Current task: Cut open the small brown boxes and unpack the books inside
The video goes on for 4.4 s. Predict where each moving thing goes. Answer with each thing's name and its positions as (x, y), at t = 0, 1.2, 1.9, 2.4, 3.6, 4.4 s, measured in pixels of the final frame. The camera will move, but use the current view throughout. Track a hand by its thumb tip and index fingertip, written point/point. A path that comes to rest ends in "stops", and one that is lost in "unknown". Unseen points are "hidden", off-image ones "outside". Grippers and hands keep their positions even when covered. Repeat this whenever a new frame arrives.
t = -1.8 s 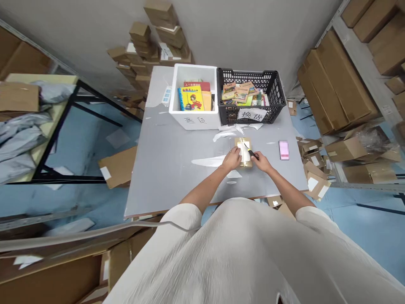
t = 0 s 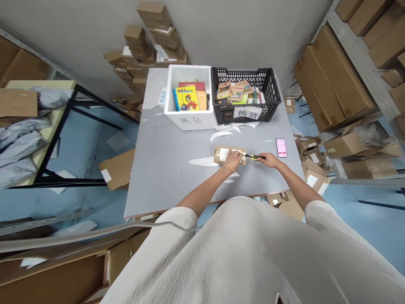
black and yellow utility knife: (255, 157) (254, 161) (256, 161) (254, 160) (261, 153) (263, 154)
left hand: (235, 165)/(243, 156) (236, 163)/(243, 156) (237, 162)/(244, 154) (233, 156)/(240, 147) (234, 156)/(237, 148) (220, 165)/(222, 158)
right hand: (257, 159)/(257, 161) (254, 164)/(258, 167) (256, 162)/(259, 165) (257, 163)/(254, 159) (264, 157)/(264, 152) (261, 161)/(264, 158)

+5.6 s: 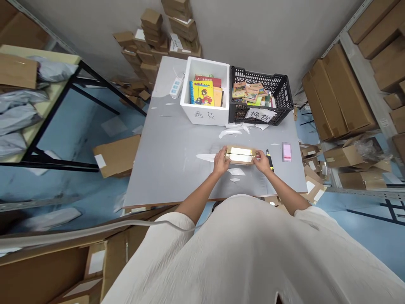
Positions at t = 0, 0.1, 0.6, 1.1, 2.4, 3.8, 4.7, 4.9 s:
left hand: (229, 159)/(227, 146) (229, 159)/(227, 145) (229, 160)/(229, 148) (228, 160)/(230, 158) (231, 166)/(232, 145) stops
right hand: (255, 158)/(254, 151) (255, 157)/(255, 150) (253, 152)/(253, 145) (252, 148)/(251, 146) (262, 157)/(261, 149) (235, 162)/(233, 164) (237, 158)/(235, 158) (241, 157)/(241, 158)

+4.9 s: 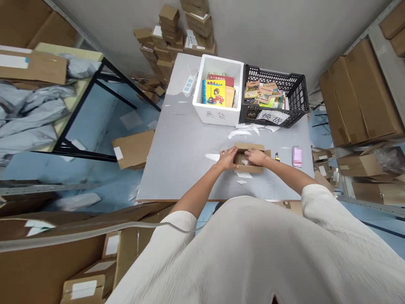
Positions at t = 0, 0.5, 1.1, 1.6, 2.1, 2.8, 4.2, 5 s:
small brown cardboard box: (249, 158) (248, 159) (243, 158) (244, 157) (248, 157) (242, 147) (215, 139) (215, 139)
small peach picture book: (246, 160) (265, 145) (275, 160) (274, 160) (278, 161) (278, 161) (278, 161) (272, 161)
white foam wrapping sheet: (246, 160) (265, 145) (275, 160) (274, 160) (278, 161) (278, 161) (278, 161) (272, 161)
left hand: (237, 167)/(239, 147) (236, 166)/(238, 147) (235, 167)/(236, 147) (235, 166)/(237, 148) (237, 166)/(239, 159) (229, 158)/(233, 158) (236, 154)/(241, 153) (267, 170)/(269, 162)
right hand: (249, 159)/(249, 160) (274, 142)/(273, 141) (279, 162)/(281, 165) (277, 165)/(279, 160) (262, 167)/(262, 159) (257, 159)/(255, 159) (260, 154)/(257, 150) (279, 162)/(278, 158)

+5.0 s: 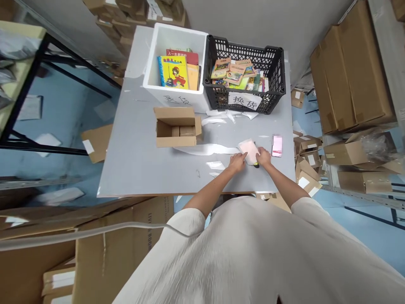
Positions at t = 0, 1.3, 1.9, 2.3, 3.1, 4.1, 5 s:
small peach picture book: (249, 152) (232, 153) (244, 151) (230, 153) (231, 157) (232, 155) (239, 152)
white foam wrapping sheet: (249, 152) (229, 156) (236, 158) (230, 159) (231, 162) (236, 159) (236, 157)
left hand: (243, 162)/(247, 153) (217, 171)/(222, 166) (219, 170)/(222, 165) (219, 168)/(221, 164) (219, 170)/(223, 166) (219, 171)/(223, 168) (235, 167)/(234, 161)
right hand: (258, 154)/(257, 149) (225, 161)/(228, 154) (249, 157)/(246, 155) (238, 157)/(234, 156) (243, 158)/(241, 158) (234, 158)/(239, 156) (239, 151)/(244, 153)

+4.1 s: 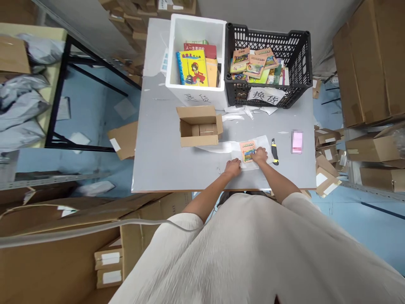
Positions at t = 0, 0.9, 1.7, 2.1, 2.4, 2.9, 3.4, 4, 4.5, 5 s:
small peach picture book: (249, 151) (257, 148) (261, 146) (263, 145) (263, 145) (263, 145) (263, 145) (260, 146) stops
white foam wrapping sheet: (254, 155) (254, 153) (246, 147) (239, 132) (209, 122) (205, 128) (207, 122) (203, 123) stops
left hand: (238, 167)/(241, 164) (253, 163)/(251, 157) (240, 152)/(244, 152) (232, 140)/(231, 143) (212, 130)/(210, 130) (200, 138)/(204, 125) (203, 136)/(205, 123) (244, 148)/(252, 143) (255, 162)/(259, 155) (254, 164)/(257, 156)
right hand: (251, 154)/(256, 151) (258, 147)/(263, 149) (264, 147)/(262, 146) (241, 136)/(240, 136) (212, 129)/(210, 123) (209, 129)/(207, 129) (216, 131)/(212, 129) (262, 146)/(259, 142) (263, 154)/(262, 150) unknown

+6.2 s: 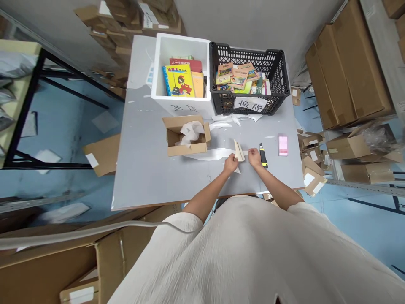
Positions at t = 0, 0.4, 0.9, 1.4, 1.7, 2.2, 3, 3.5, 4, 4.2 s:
small peach picture book: (239, 150) (242, 150) (244, 148) (239, 146) (239, 147) (242, 131) (235, 85) (230, 81) stops
left hand: (236, 159)/(238, 160) (236, 158)/(237, 158) (244, 152)/(244, 154) (241, 148)/(236, 151) (236, 146)/(233, 150) (236, 139)/(235, 140) (231, 105)/(227, 102) (225, 116)/(223, 111) (199, 130)/(200, 126) (189, 139)/(191, 134)
right hand: (249, 152)/(247, 151) (247, 156)/(248, 156) (248, 153)/(250, 152) (242, 155)/(240, 154) (247, 154)/(247, 149) (247, 140)/(250, 141) (243, 104)/(245, 101) (235, 116)/(237, 115) (221, 131)/(221, 130) (216, 135)/(214, 133)

